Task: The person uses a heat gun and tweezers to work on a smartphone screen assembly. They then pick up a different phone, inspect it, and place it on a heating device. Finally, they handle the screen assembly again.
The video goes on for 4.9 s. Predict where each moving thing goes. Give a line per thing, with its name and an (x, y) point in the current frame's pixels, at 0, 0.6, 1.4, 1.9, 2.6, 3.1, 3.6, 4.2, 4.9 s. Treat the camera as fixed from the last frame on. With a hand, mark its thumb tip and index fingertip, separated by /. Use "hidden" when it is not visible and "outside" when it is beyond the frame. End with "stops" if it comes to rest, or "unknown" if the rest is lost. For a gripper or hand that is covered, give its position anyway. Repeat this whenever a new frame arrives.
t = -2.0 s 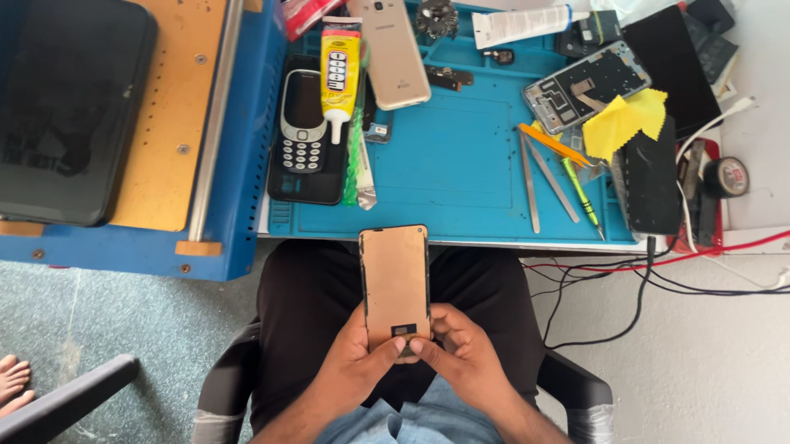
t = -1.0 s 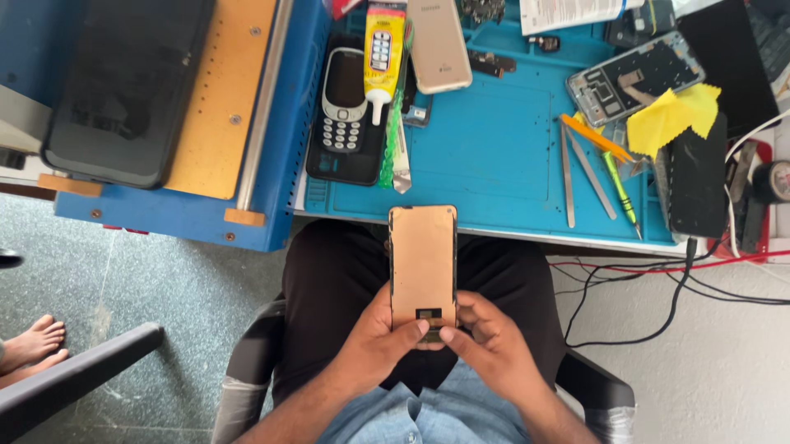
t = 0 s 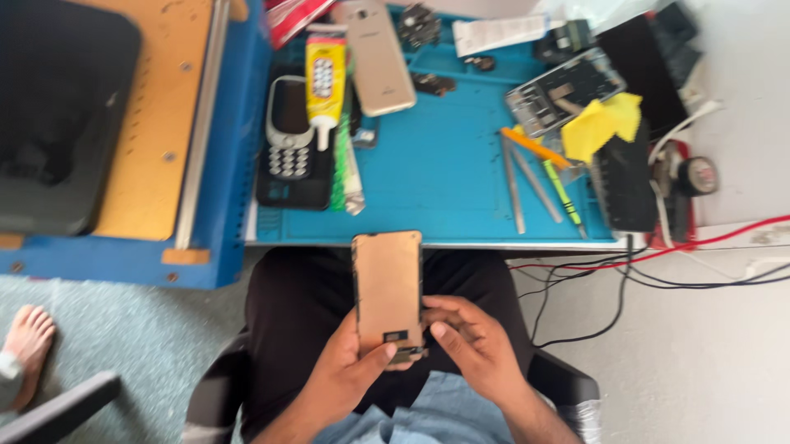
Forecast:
copper-backed phone screen assembly: (389, 296) (387, 295) (387, 289) (376, 278) (374, 276) (377, 276) (373, 278) (379, 284) (380, 280)
short beige flex cable: (571, 107) (571, 107) (574, 107) (395, 379) (394, 351) (396, 349) (397, 347) (406, 354) (415, 343)
left hand: (393, 342)/(397, 303) (392, 343)/(397, 305) (393, 338)/(399, 300) (386, 326)/(387, 291) (387, 327)/(393, 292) (393, 335)/(392, 291) (388, 354)/(386, 286) (388, 359)/(387, 292) (404, 347)/(393, 290)
right hand: (435, 325)/(425, 300) (578, 107)/(587, 99) (583, 112)/(593, 102) (410, 382)/(427, 368) (407, 359)/(430, 346) (405, 354)/(427, 345) (416, 342)/(425, 333) (427, 344)/(445, 339) (415, 344)/(430, 306)

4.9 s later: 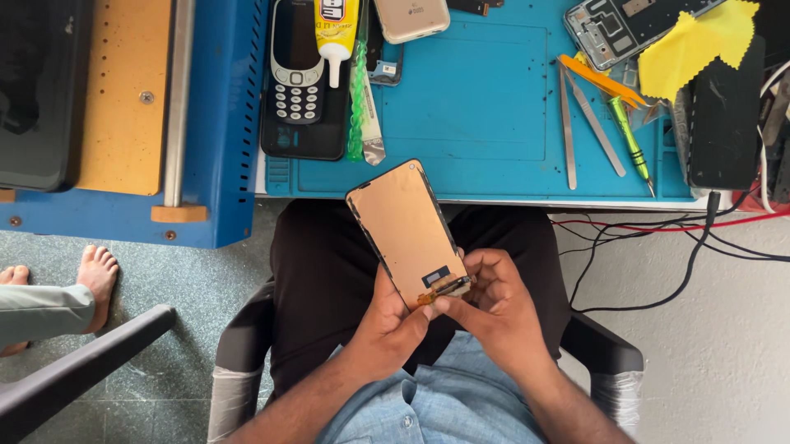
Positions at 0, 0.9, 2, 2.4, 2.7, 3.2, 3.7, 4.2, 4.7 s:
copper-backed phone screen assembly: (407, 234) (402, 239) (397, 244) (405, 252) (407, 253) (443, 270) (451, 273) stops
short beige flex cable: (442, 302) (443, 305) (443, 316) (444, 324) (444, 325) (453, 339) stops
left hand: (431, 304)/(421, 246) (426, 310)/(411, 243) (421, 325)/(416, 252) (416, 333)/(420, 256) (417, 331)/(420, 254) (421, 344)/(450, 274) (422, 346)/(461, 275) (427, 347)/(465, 279) (419, 346)/(457, 269)
right hand: (443, 301)/(461, 263) (467, 292)/(465, 276) unknown

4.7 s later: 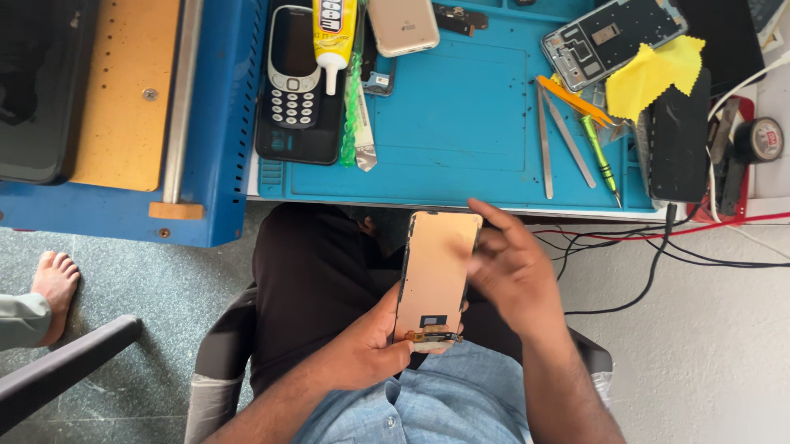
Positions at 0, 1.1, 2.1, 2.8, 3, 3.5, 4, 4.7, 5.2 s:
copper-backed phone screen assembly: (436, 279) (448, 294) (401, 247) (490, 142) (487, 123) stops
silver and black phone chassis: (612, 36) (612, 36) (612, 36) (612, 36) (612, 36) (612, 36) (612, 36) (628, 13) (648, 57)
short beige flex cable: (432, 345) (433, 342) (424, 319) (504, 213) (499, 191) stops
small rectangular metal plate: (605, 35) (605, 35) (605, 35) (605, 35) (605, 35) (579, 31) (554, 28) (527, 33) (527, 33)
left hand: (401, 351)/(439, 275) (413, 352)/(441, 294) (399, 327)/(411, 254) (412, 317)/(438, 272) (410, 300)/(422, 263) (414, 299)/(426, 269) (416, 303)/(426, 272) (416, 301)/(428, 270) (409, 289)/(422, 266)
right hand: (469, 259)/(475, 205) (447, 271)/(468, 227) (441, 322)/(446, 276) (522, 207)/(531, 180) (513, 184)/(527, 154) (593, 35)/(610, 17) (564, 13)/(566, 1) (616, 39)/(658, 25) (629, 128)/(696, 83)

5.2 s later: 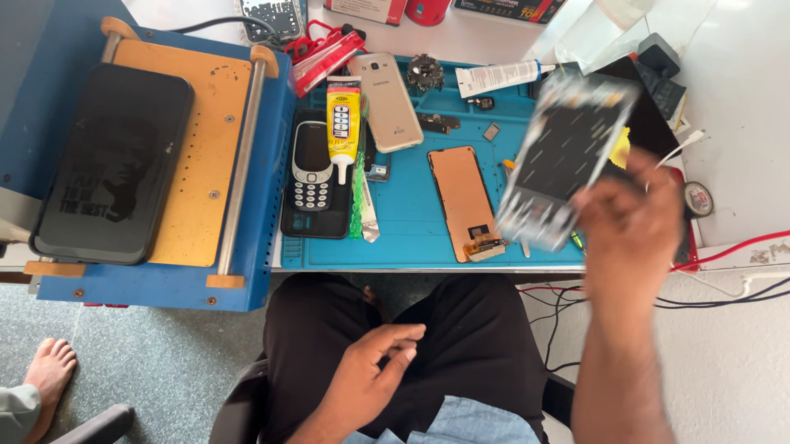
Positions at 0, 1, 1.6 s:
silver and black phone chassis: (567, 158) (348, 310) (378, 313)
left hand: (411, 352)/(421, 329) (316, 313)/(379, 283) (336, 282)/(415, 247)
right hand: (581, 199)/(623, 164) outside/(354, 366) (491, 373)/(494, 364)

